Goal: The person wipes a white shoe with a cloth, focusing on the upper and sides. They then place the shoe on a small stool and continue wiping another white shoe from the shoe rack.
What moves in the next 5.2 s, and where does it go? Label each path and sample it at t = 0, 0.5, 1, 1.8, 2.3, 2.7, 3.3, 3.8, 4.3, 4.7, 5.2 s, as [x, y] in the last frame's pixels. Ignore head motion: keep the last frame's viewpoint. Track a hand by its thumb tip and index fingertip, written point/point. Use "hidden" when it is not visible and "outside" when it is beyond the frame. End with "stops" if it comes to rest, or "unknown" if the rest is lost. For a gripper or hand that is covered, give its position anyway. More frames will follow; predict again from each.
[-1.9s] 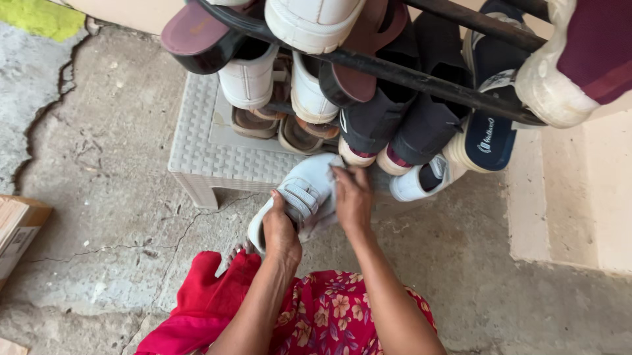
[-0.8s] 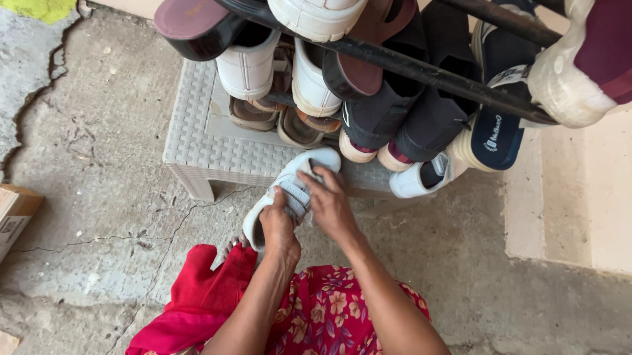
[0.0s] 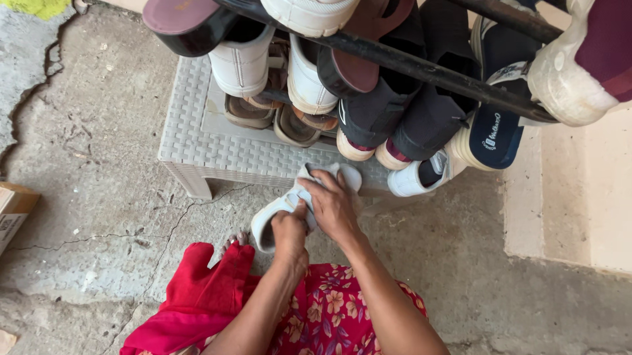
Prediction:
white velcro-strap shoe: [299, 203] [280, 193] [282, 193] [284, 194] [297, 206] [303, 201] [279, 191] [284, 186] [294, 196] [302, 228] [284, 210]
small grey cloth: [318, 177] [298, 181] [306, 224] [307, 212] [320, 176] [297, 194] [304, 208] [310, 221] [322, 226] [320, 217] [312, 204]
left hand: [301, 204]/[306, 207] [261, 194]/[272, 188] [261, 188]/[276, 184] [256, 190]/[277, 192] [272, 193]/[300, 202] [275, 187]/[303, 196] [249, 188]/[270, 182] [282, 184]/[289, 185] [319, 200]/[299, 213] [308, 243]/[309, 243] [296, 226]/[295, 233]
right hand: [314, 193]/[302, 179] [304, 195]/[291, 181] [302, 215]/[302, 205] [314, 194]/[302, 175] [327, 180]/[316, 166] [302, 197]/[293, 188] [302, 196]/[309, 187] [323, 198]/[327, 190] [335, 186]/[328, 171] [316, 195]/[307, 187] [314, 207]/[303, 197]

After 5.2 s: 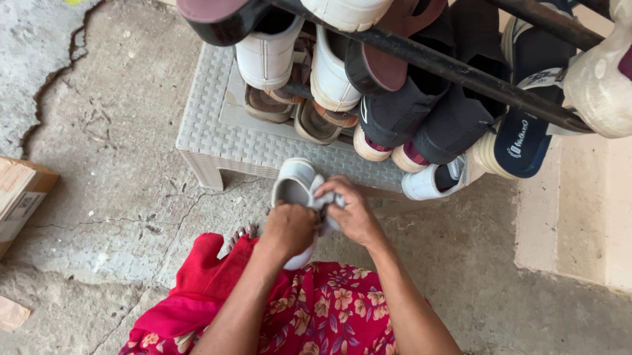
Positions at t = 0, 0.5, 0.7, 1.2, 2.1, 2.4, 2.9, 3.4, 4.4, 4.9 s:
white velcro-strap shoe: [296, 207] [314, 244] [309, 238] [280, 189] [305, 193] [310, 190] [308, 188] [309, 186] [293, 215] [322, 223]
small grey cloth: [326, 202] [340, 214] [337, 193] [342, 230] [309, 184] [350, 193] [343, 180] [344, 190] [324, 242] [352, 199]
left hand: [307, 224]/[305, 231] [327, 258]/[326, 257] [313, 240]/[314, 243] [287, 188]/[281, 192] [286, 176]/[306, 185] [298, 182]/[309, 186] [290, 184]/[301, 182] [288, 182]/[301, 181] [258, 199]/[294, 194] [314, 200]/[327, 239]
right hand: [327, 206]/[317, 195] [330, 201]/[322, 196] [335, 194]/[326, 175] [339, 225]/[330, 220] [320, 188]/[318, 174] [358, 172]/[359, 156] [340, 176]/[340, 158] [345, 174]/[350, 162] [332, 221]/[335, 198] [360, 193]/[364, 182]

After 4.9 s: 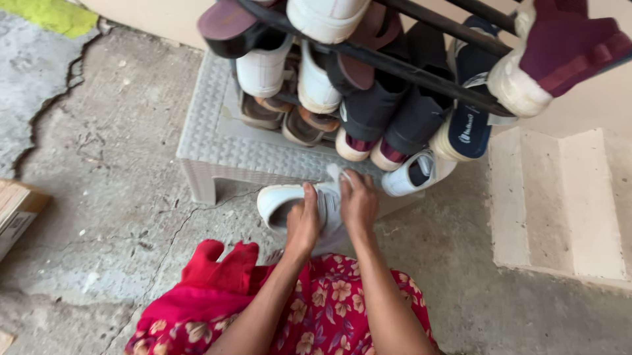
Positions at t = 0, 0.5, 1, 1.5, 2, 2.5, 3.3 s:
white velcro-strap shoe: [312, 208] [289, 202] [295, 196] [295, 189] [307, 192] [304, 197] [315, 229]
small grey cloth: [338, 187] [306, 172] [316, 168] [314, 195] [306, 188] [332, 187] [323, 197]
left hand: [304, 187]/[318, 224] [290, 182]/[294, 200] [285, 185]/[297, 195] [263, 190]/[279, 184] [286, 173]/[308, 198] [320, 223]/[321, 221] [320, 247]/[318, 246]
right hand: [344, 182]/[347, 172] [314, 180]/[316, 168] [320, 180]/[322, 169] [309, 201]/[318, 190] [308, 198]/[310, 187] [329, 181]/[327, 180] [320, 186]/[317, 183]

